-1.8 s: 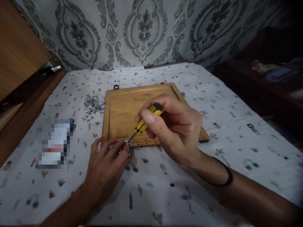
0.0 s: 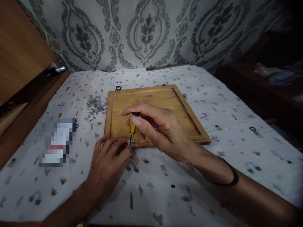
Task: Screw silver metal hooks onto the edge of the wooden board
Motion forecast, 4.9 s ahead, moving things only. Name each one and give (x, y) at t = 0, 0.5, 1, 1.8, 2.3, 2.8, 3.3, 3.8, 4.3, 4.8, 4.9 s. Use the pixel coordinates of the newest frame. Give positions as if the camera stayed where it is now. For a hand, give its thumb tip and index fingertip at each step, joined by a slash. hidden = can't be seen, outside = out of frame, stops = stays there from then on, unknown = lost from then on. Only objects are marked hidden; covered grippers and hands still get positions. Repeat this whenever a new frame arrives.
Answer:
left hand: (128, 153)/(131, 148) (128, 152)/(132, 147) (128, 152)/(132, 147) (126, 153)/(131, 148) (126, 153)/(131, 148) (126, 153)/(132, 148) (127, 153)/(131, 148) (127, 153)/(131, 148) (127, 157)/(131, 154) stops
right hand: (130, 118)/(121, 116) (129, 120)/(120, 119) (125, 122)/(127, 127) (127, 124)/(119, 123) (126, 127)/(121, 123) (120, 134)/(131, 131) (121, 126)/(125, 125) (125, 124)/(122, 124) (119, 124)/(131, 121) (126, 120)/(119, 116) (127, 119)/(119, 116)

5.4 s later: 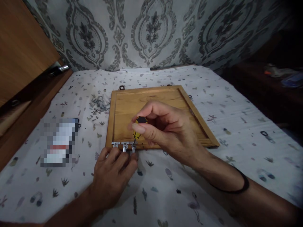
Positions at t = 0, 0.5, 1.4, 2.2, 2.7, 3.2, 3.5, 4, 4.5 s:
left hand: (134, 161)/(137, 158) (108, 152)/(113, 139) (116, 156)/(117, 142) (115, 157)/(115, 141) (121, 160)/(117, 138) (127, 167)/(136, 156) (130, 164)/(137, 154) (131, 166)/(137, 155) (132, 167)/(138, 154)
right hand: (129, 127)/(140, 126) (130, 122)/(144, 124) (130, 122)/(143, 125) (130, 122)/(141, 125) (129, 122)/(143, 125) (126, 126)/(140, 125) (122, 126)/(143, 126) (134, 123)/(128, 122) (126, 126)/(142, 123)

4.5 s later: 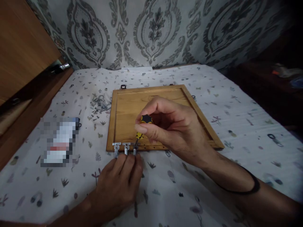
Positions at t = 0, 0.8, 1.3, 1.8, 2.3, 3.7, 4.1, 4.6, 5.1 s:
right hand: (129, 129)/(145, 125) (131, 132)/(138, 124) (132, 129)/(133, 124) (130, 132)/(142, 127) (128, 133)/(142, 129) (134, 129)/(132, 128) (128, 136)/(139, 132) (124, 138)/(137, 134) (134, 131)/(130, 127)

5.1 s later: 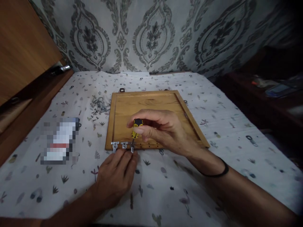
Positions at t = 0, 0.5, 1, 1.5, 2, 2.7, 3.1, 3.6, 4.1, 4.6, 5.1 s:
left hand: (133, 162)/(137, 153) (131, 161)/(136, 153) (131, 160)/(137, 153) (132, 160)/(137, 152) (130, 160)/(137, 153) (131, 159)/(137, 152) (137, 160)/(134, 146) (126, 153)/(123, 138) (126, 153)/(127, 142) (127, 154)/(129, 141) (132, 157)/(135, 153)
right hand: (133, 129)/(129, 125) (129, 125)/(135, 126) (132, 125)/(130, 123) (131, 132)/(130, 132) (126, 132)/(138, 134) (129, 126)/(137, 134) (130, 127)/(136, 133) (128, 129)/(136, 134) (130, 127)/(138, 132) (129, 127)/(139, 133) (127, 128)/(139, 133)

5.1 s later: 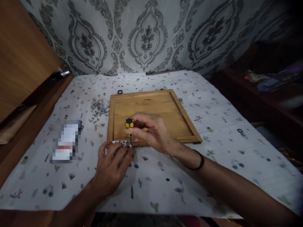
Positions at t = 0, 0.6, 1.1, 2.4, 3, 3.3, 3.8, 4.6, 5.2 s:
yellow and black screwdriver: (130, 128) (139, 126) (136, 129) (136, 130) (136, 132) (135, 131) (134, 133) stops
right hand: (123, 128)/(134, 132) (132, 123)/(143, 129) (131, 128)/(142, 134) (128, 132)/(132, 132) (129, 134)/(129, 134) (126, 136)/(131, 135) (125, 139)/(132, 136) (125, 142)/(133, 138) (124, 138)/(138, 141)

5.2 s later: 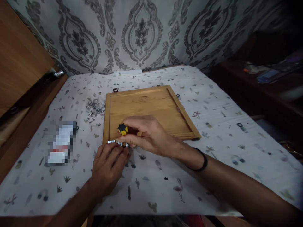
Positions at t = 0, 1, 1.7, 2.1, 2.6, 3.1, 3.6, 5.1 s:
yellow and black screwdriver: (124, 132) (128, 130) (126, 130) (126, 131) (121, 133) (123, 127) (118, 135) (112, 126)
left hand: (127, 154)/(129, 149) (127, 153)/(129, 149) (127, 154)/(129, 149) (127, 153)/(129, 149) (126, 152)/(129, 150) (127, 153)/(129, 150) (127, 154)/(128, 150) (117, 152)/(118, 152)
right hand: (115, 138)/(131, 140) (118, 132)/(126, 133) (118, 134)/(121, 131) (113, 136)/(116, 141) (101, 107)/(122, 139) (117, 94)/(124, 128) (103, 108)/(119, 134) (103, 99)/(117, 131)

